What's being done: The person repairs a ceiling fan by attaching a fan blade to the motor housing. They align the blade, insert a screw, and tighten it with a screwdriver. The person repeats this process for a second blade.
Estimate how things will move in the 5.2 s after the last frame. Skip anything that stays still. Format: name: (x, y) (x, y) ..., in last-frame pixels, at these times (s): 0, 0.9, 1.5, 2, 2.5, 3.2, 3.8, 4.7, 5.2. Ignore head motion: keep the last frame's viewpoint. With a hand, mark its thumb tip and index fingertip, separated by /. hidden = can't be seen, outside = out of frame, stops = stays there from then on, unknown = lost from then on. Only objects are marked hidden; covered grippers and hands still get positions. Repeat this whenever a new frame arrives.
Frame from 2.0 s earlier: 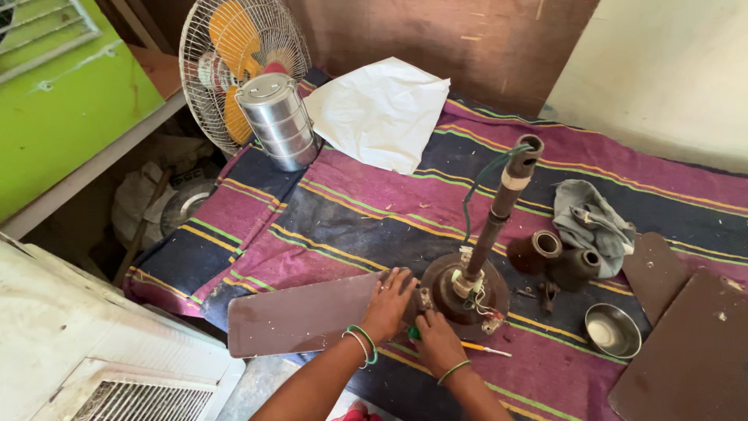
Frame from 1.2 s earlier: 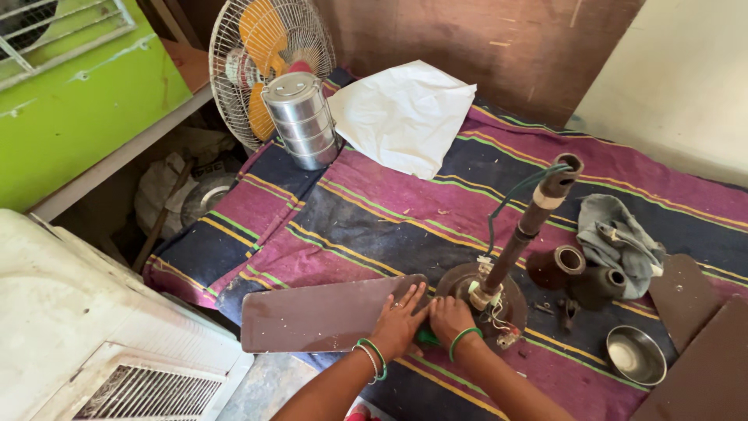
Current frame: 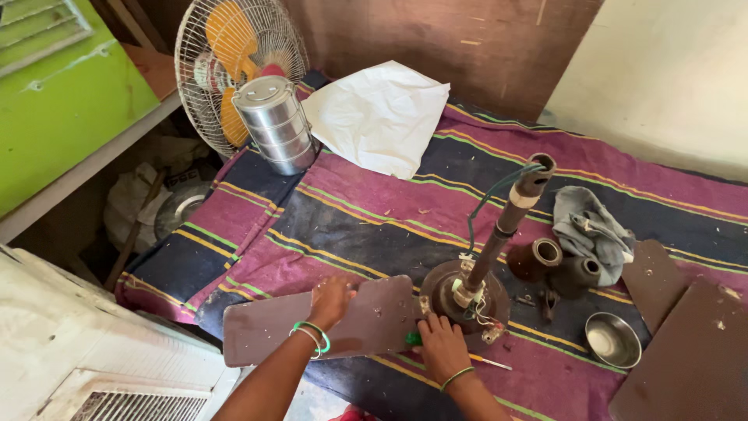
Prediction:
left hand: (355, 294)/(349, 282) (451, 283)/(442, 251) (523, 252)/(505, 267) (476, 310)/(451, 260) (470, 342)/(427, 316) (446, 346)/(424, 299) (426, 335)/(426, 286) (451, 353)/(421, 286) (449, 352)/(422, 285)
right hand: (416, 350)/(422, 329) (431, 367)/(439, 351) (476, 336)/(499, 333) (491, 316)/(507, 310) (500, 305)/(506, 292) (497, 321)/(502, 314) (489, 334)/(497, 330) (498, 319)/(504, 317) (501, 315)/(506, 308)

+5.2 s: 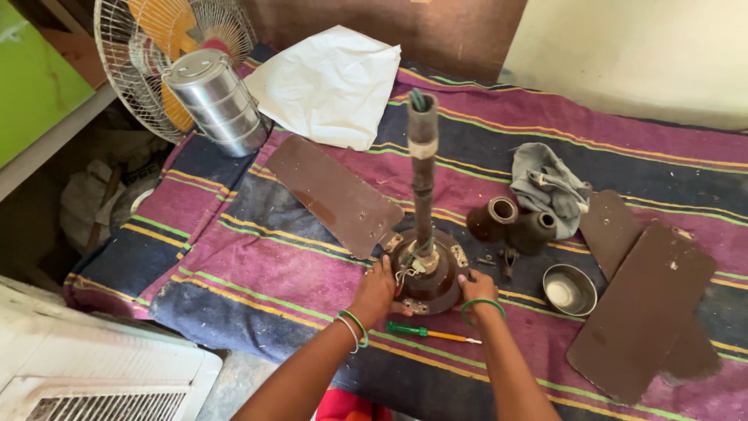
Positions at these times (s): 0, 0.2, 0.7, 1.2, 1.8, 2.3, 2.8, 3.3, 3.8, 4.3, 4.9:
brown fan blade: (642, 312) (642, 312) (642, 312) (642, 312) (642, 312) (642, 312) (659, 310) (666, 373) (634, 403) (574, 387) (561, 377)
left hand: (410, 317)/(380, 255) (403, 314)/(383, 250) (387, 307)/(390, 243) (382, 304)/(393, 241) (419, 306)/(386, 248) (446, 343)/(415, 298) (477, 341)/(461, 301) (595, 303)/(580, 278) (536, 238)/(541, 248) (471, 303)/(477, 300) (457, 322)/(461, 317)
right hand: (460, 276)/(467, 269) (458, 278)/(459, 275) (452, 293)/(451, 288) (448, 296)/(447, 289) (489, 291)/(489, 277) (617, 360)/(655, 371) (661, 362)/(669, 357) outside outside outside (497, 378)/(472, 393)

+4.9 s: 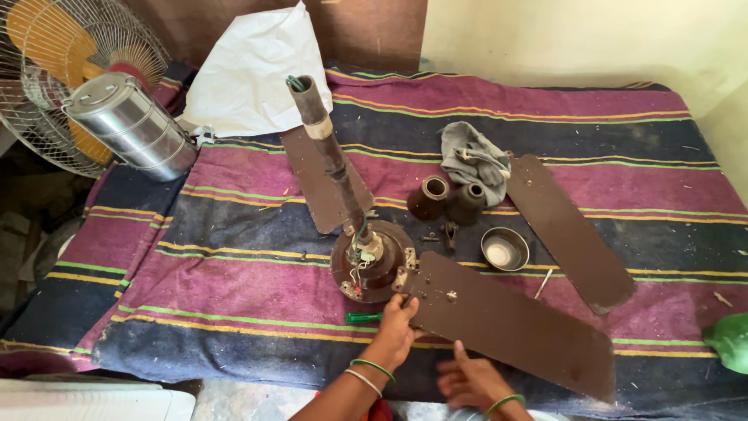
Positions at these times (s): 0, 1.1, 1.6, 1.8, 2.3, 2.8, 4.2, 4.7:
brown fan blade: (512, 325) (552, 294) (544, 292) (544, 292) (541, 288) (523, 283) (515, 280) (520, 277)
small steel bowl: (505, 249) (505, 249) (505, 249) (505, 249) (505, 249) (505, 249) (511, 239) (584, 217)
left hand: (415, 299)/(418, 294) (419, 303)/(422, 298) (427, 274)/(425, 271) (427, 267)/(429, 262) (403, 263)/(406, 260) (402, 278)/(399, 265) (425, 283)/(430, 276) (429, 283)/(434, 275)
right hand: (460, 342)/(441, 363) (519, 300)/(524, 288) (512, 308)/(514, 297) (509, 308)/(510, 297) (505, 303)/(507, 292) (478, 304)/(477, 296) (529, 244)/(534, 234) (604, 231)/(606, 225)

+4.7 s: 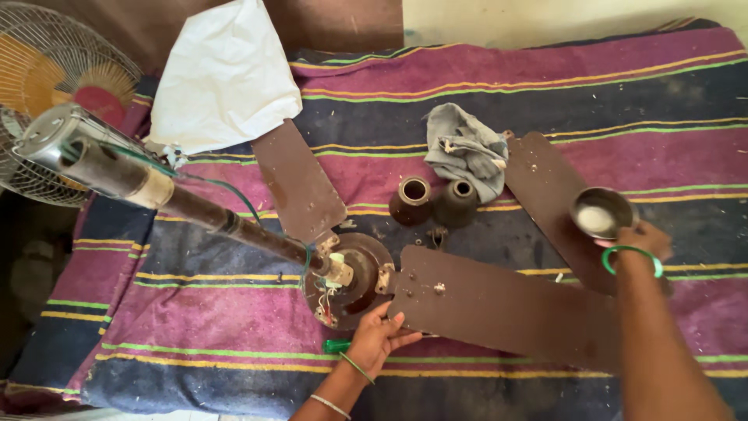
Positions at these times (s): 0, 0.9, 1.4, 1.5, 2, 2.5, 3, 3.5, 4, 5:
brown fan blade: (508, 306) (513, 308) (519, 288) (513, 282) (508, 283) (514, 282) (513, 282) (515, 281) (509, 283) (510, 275)
small steel bowl: (602, 214) (638, 197) stops
left hand: (400, 315)/(410, 303) (397, 311)/(408, 302) (407, 307)/(419, 298) (409, 306)/(419, 297) (380, 317)/(376, 309) (366, 335)/(370, 304) (367, 334)/(373, 304) (367, 333)/(372, 305) (367, 333)/(372, 304) (381, 314)/(381, 288)
right hand: (629, 229)/(632, 221) (445, 242)/(442, 232) (431, 286)/(437, 246) (430, 285)/(436, 248) (441, 319)/(425, 335) (463, 294)/(459, 286) (460, 294)/(458, 286) (464, 296)/(462, 287) (459, 295)/(457, 286) (463, 286)/(461, 278)

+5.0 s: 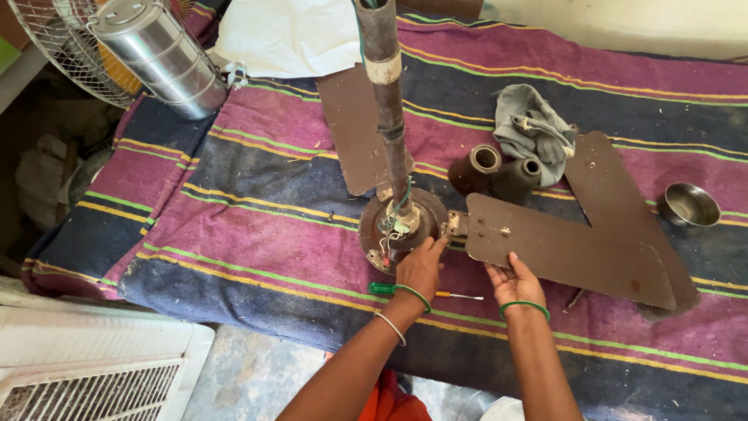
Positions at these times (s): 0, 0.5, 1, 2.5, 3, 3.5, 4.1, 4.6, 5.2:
small dark screw: (330, 216) (330, 216) (330, 216) (330, 216) (330, 216) (330, 216) (330, 216) (331, 214) (366, 237)
left hand: (439, 264)/(445, 240) (439, 269)/(440, 240) (436, 270)/(442, 246) (436, 270)/(443, 244) (436, 270)/(442, 243) (436, 269)/(442, 244) (430, 267)/(441, 241) (344, 229)/(342, 222) (366, 237)/(367, 236)
right hand: (512, 255)/(510, 248) (511, 259)/(508, 253) (511, 260)/(509, 253) (506, 265)/(503, 258) (505, 265)/(501, 259) (505, 265)/(502, 259) (513, 264)/(498, 260) (535, 300)/(486, 288) (473, 281)/(455, 283)

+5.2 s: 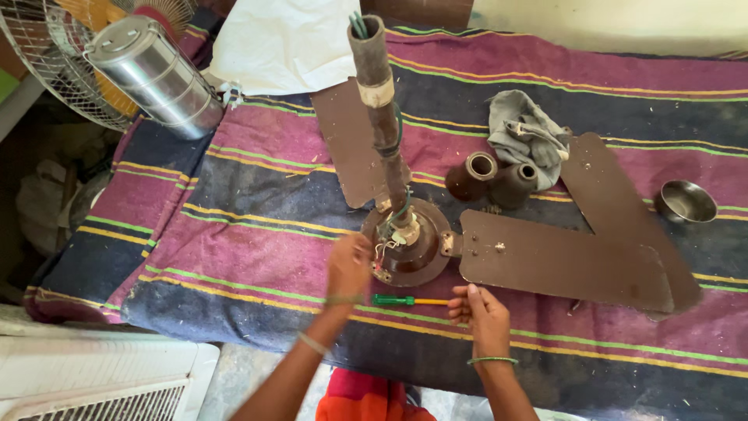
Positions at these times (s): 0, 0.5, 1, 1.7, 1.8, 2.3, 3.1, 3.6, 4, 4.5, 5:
small dark screw: (366, 248) (446, 259) (448, 244) (445, 241) (445, 241) hidden hidden hidden hidden hidden hidden
left hand: (365, 249)/(366, 248) (454, 266)/(442, 255) (438, 256)/(444, 232) (440, 249)/(441, 239) (440, 249)/(441, 239) (429, 277)/(435, 251) (425, 286)/(436, 249) (424, 287)/(431, 256) (415, 284)/(423, 270) (420, 286)/(432, 251) (426, 282)/(442, 252)
right hand: (473, 288)/(456, 291) (457, 270)/(453, 260) (454, 251)/(456, 240) (449, 250)/(444, 241) (449, 250)/(443, 241) (446, 246)/(449, 246) (442, 250)/(445, 243) (440, 251)/(451, 246) (438, 261)/(443, 251) (455, 249)/(463, 241) (458, 253)/(455, 243)

